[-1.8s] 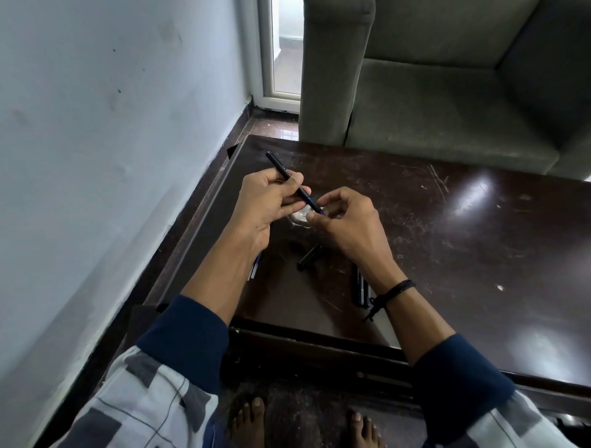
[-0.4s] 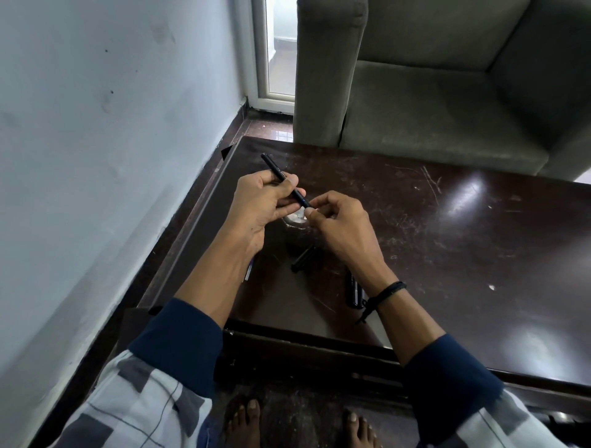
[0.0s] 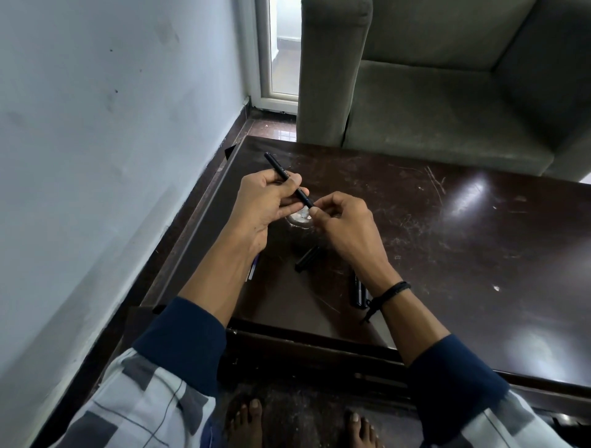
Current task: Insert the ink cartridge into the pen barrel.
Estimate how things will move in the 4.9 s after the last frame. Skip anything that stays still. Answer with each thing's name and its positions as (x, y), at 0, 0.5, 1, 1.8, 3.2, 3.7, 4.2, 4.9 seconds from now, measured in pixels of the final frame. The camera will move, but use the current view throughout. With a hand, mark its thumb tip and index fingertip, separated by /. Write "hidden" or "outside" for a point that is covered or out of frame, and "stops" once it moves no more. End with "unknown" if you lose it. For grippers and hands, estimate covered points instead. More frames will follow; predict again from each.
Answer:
black pen: (290, 181) (290, 182) (291, 182) (292, 182) (269, 179) (274, 180) (284, 185) (291, 191)
black pen cap: (307, 259) (307, 259) (307, 259) (307, 259) (307, 241) (317, 217) stops
left hand: (298, 179)/(299, 180) (296, 181)/(297, 181) (298, 181)/(299, 181) (298, 181)/(299, 181) (272, 169)/(275, 172) (276, 171)/(279, 173) (289, 179)/(291, 180) (298, 189)/(298, 191)
right hand: (310, 207)/(313, 209) (306, 209)/(315, 205) (310, 210)/(315, 208) (311, 207)/(311, 210) (313, 245)/(310, 236) (317, 226)/(321, 218) (312, 220)/(315, 212) (319, 223)/(318, 211)

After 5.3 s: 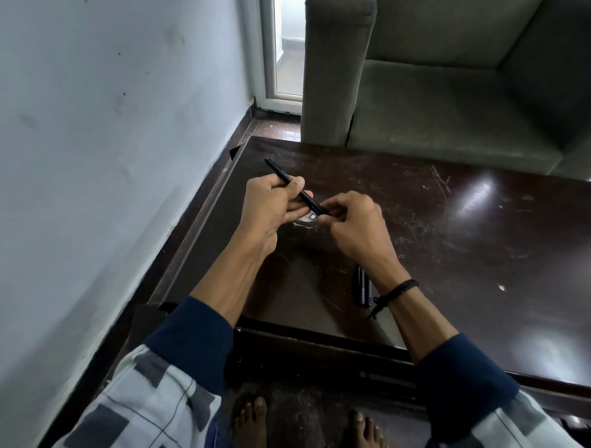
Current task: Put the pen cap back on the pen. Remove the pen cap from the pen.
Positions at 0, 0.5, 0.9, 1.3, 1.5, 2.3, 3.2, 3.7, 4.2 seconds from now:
black pen: (295, 186) (313, 191) stops
black pen cap: (319, 209) (342, 204) (340, 195) stops
black pen barrel: (358, 285) (358, 285) (358, 285) (358, 285) (358, 285) (358, 285) (345, 262) (313, 244) (326, 230)
black pen cap: hidden (361, 241) (361, 241) (361, 241) (361, 241) (361, 241) (350, 236) (315, 220) (309, 204)
left hand: (300, 182)/(302, 184) (284, 179)/(283, 175) (273, 178)/(276, 173) (265, 172)/(267, 168) (263, 171)/(265, 167) (271, 172)/(273, 168) (281, 174)/(283, 173) (300, 187)/(303, 188) (313, 206)/(316, 201)
right hand: (322, 216)/(320, 205) (342, 204)/(341, 198) (346, 195)/(345, 188) (344, 193)/(342, 189) (342, 194)/(340, 190) (370, 215)/(367, 215) (342, 244)/(360, 244) (313, 237)/(322, 226) (318, 216)/(314, 210)

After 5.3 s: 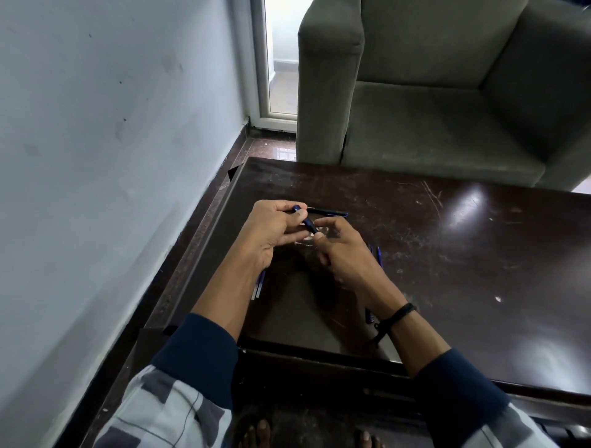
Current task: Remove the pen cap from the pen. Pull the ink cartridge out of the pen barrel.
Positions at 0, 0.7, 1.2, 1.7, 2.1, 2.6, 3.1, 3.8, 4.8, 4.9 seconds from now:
black pen barrel: (320, 240) (341, 254) (339, 216) (298, 200) stops
black pen cap: (304, 219) (311, 252) (308, 265) stops
blue-tipped pen grip section: hidden (347, 216) (369, 210) (330, 219) (329, 221) (324, 217) (326, 221) stops
left hand: (304, 217)/(308, 209) (313, 259)/(308, 239) (332, 215)/(326, 225) (310, 203)/(314, 199) (312, 206)/(314, 206) stops
right hand: (316, 231)/(313, 223) (340, 222)/(342, 220) (355, 213)/(365, 209) (327, 221)/(335, 221) (330, 222)/(329, 224) (325, 216)/(324, 217) (328, 218)/(325, 220) (321, 225)/(326, 220) (327, 215)/(329, 216) (326, 221)/(325, 224)

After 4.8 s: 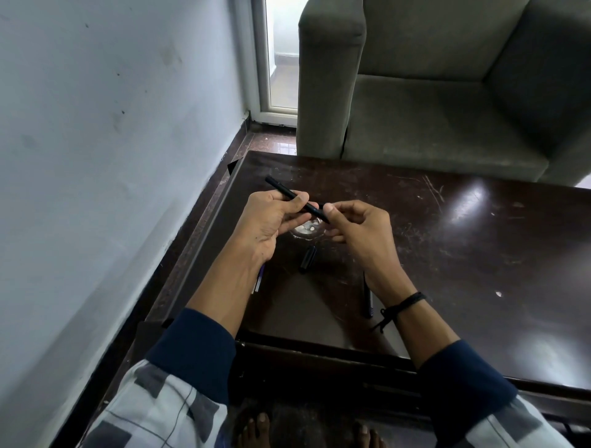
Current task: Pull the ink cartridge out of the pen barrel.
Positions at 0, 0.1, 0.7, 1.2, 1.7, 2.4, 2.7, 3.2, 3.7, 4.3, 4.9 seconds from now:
right hand: (326, 208)/(328, 210) (325, 214)/(324, 218) (322, 220)/(326, 218) (324, 210)/(325, 210) (325, 208)/(325, 210) (321, 220)/(326, 218) (324, 215)/(325, 220) (324, 218)/(328, 221) (318, 222)/(326, 220) (323, 210)/(327, 211) (324, 217)/(326, 221)

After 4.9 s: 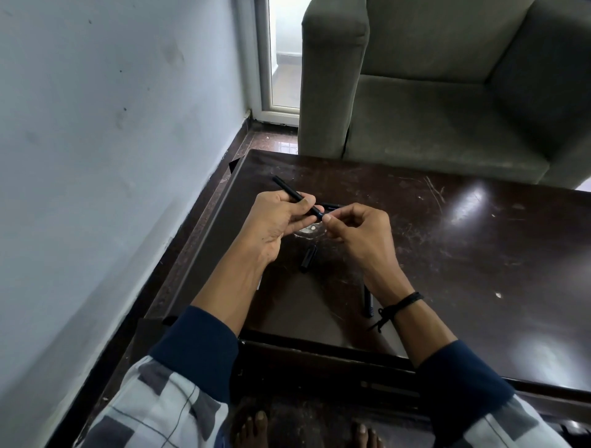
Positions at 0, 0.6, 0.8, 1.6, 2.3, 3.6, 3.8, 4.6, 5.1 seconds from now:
black pen barrel: (298, 198) (296, 195) (297, 195) (296, 196) (265, 183) (273, 188) (286, 191) (278, 187) (272, 184)
blue-tipped pen grip section: (324, 219) (322, 215) (324, 219) (321, 217) (327, 220) (335, 248) stops
dark ink cartridge with clear end: hidden hidden hidden hidden (308, 205) (320, 196) (333, 203) (346, 196) (374, 195)
left hand: (312, 201)/(314, 201) (308, 200)/(310, 200) (310, 201)/(311, 200) (309, 201)/(311, 201) (282, 184)/(284, 182) (289, 186)/(290, 185) (302, 189)/(304, 188) (295, 185)/(296, 184) (290, 183)/(291, 183)
right hand: (325, 216)/(328, 220) (319, 217)/(328, 213) (327, 208)/(329, 212) (319, 216)/(323, 215) (326, 221)/(331, 220) (327, 215)/(329, 209) (330, 212)/(327, 207) (359, 200)/(357, 198) (396, 189)/(399, 189)

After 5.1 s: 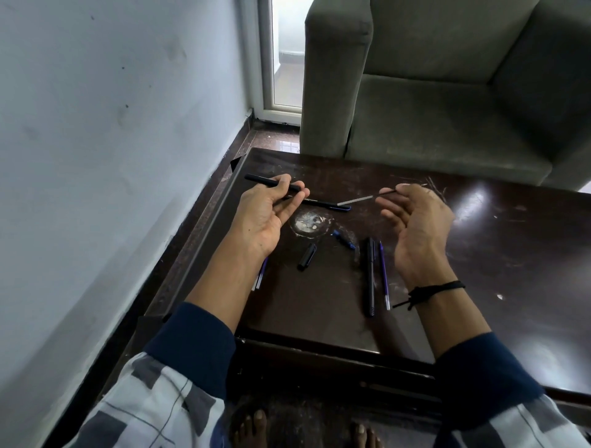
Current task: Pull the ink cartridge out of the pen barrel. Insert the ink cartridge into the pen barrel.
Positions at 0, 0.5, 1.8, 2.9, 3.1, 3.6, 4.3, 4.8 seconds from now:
black pen barrel: (273, 183) (271, 182) (259, 178) (259, 178) (261, 178) (283, 185) (279, 188) (291, 193)
dark ink cartridge with clear end: (377, 195) (397, 238) (390, 270) stops
blue ink cartridge: (262, 272) (262, 272) (262, 272) (277, 263) (266, 276) (312, 211) (309, 213) (315, 217)
left hand: (291, 181)/(292, 181) (289, 180)/(290, 180) (277, 175)/(277, 174) (277, 175)/(278, 176) (278, 175)/(279, 176) (299, 186)/(301, 186) (296, 194)/(298, 192) (306, 199)/(307, 197)
right hand: (399, 189)/(401, 188) (389, 216)/(393, 220) (286, 261)/(272, 251) (283, 274)/(269, 274) (278, 270)/(271, 265) (324, 214)/(321, 211) (317, 215)/(322, 209) (316, 217)/(320, 211)

